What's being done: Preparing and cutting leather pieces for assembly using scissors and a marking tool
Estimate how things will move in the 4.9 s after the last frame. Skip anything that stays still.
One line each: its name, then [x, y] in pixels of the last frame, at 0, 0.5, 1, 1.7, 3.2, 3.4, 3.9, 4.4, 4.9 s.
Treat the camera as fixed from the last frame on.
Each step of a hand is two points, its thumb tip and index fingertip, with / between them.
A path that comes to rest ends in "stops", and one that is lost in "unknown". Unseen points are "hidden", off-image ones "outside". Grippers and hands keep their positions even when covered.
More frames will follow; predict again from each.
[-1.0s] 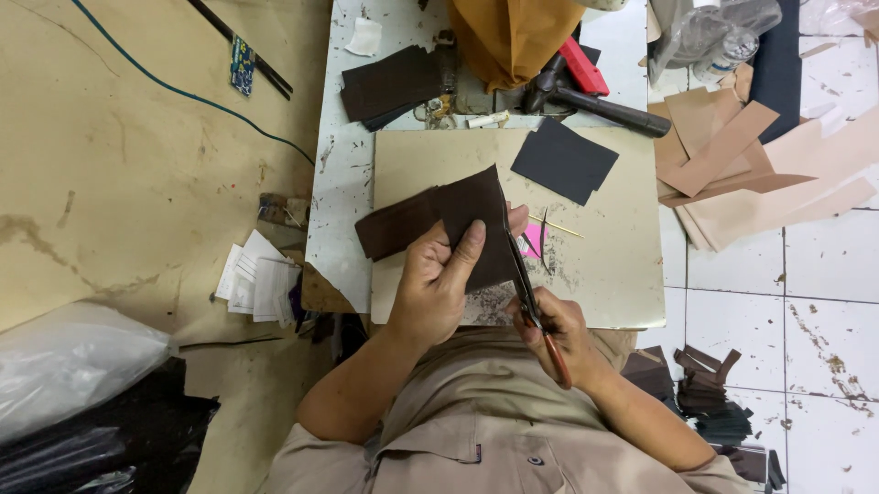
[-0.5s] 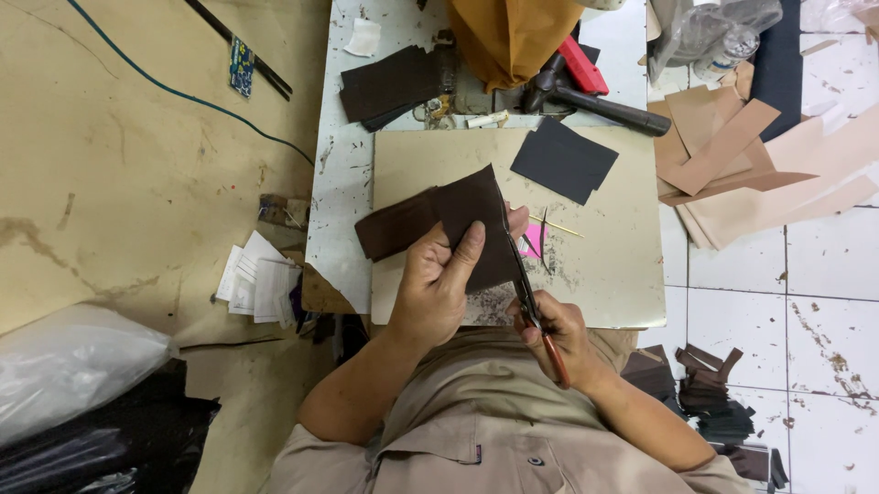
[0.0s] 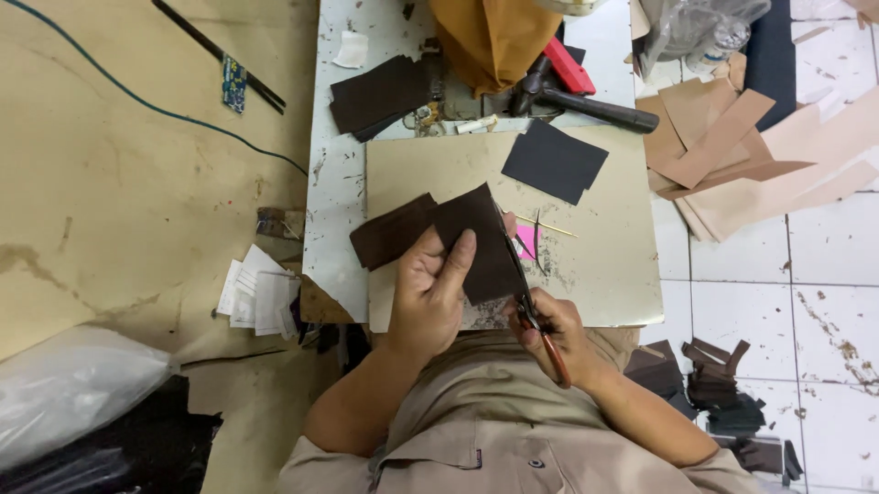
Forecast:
dark brown leather piece: [478, 244] [486, 251] [489, 253] [493, 259] [497, 270] stops
left hand: [473, 229]/[491, 213] [483, 241]/[497, 220] [481, 245]/[496, 228] [485, 252]/[503, 236] [490, 248]/[494, 249] [492, 245]/[496, 251] [490, 243]/[494, 249] [487, 242]/[491, 243] [495, 241]/[497, 240]
right hand: [525, 329]/[506, 315] [528, 326]/[512, 322] [531, 328]/[510, 317] [533, 326]/[518, 323] [528, 323]/[516, 320] [524, 322]/[517, 325] [525, 324]/[516, 328] [528, 322]/[514, 324] [534, 309]/[513, 314]

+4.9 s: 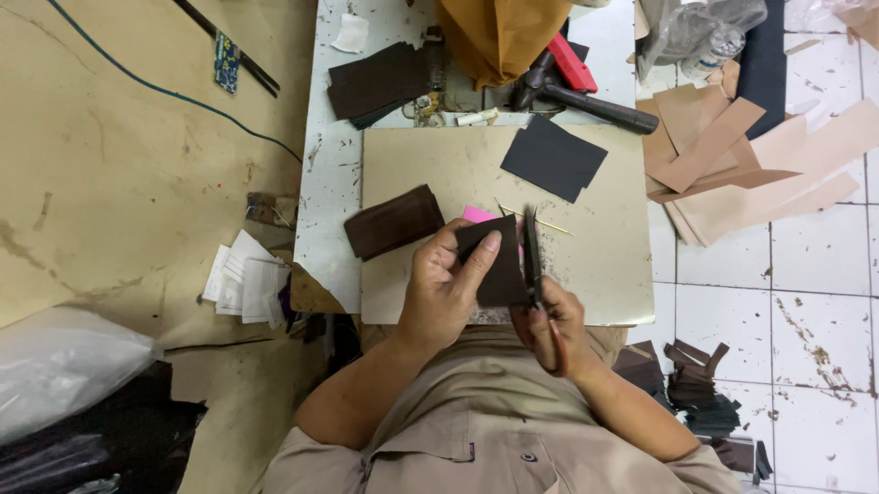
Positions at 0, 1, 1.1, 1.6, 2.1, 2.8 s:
scissors with red-brown handles: [536, 298] [574, 252] [572, 252] [588, 189] stops
dark brown leather piece: [493, 262] [375, 234] [374, 236] [375, 235] [377, 289] [416, 274]
thin dark leather strip: [532, 235] [532, 235] [532, 235] [532, 235] [532, 235] [543, 256]
left hand: [501, 236]/[502, 235] [388, 242]/[363, 214] [389, 241]/[363, 214] [390, 243]/[367, 218] [390, 264]/[397, 244] [493, 266]/[488, 262]
right hand: [534, 306]/[512, 310] [590, 262]/[553, 263] [583, 260]/[550, 261] [591, 213]/[596, 181] [527, 277]/[538, 255] [573, 274]/[570, 280]

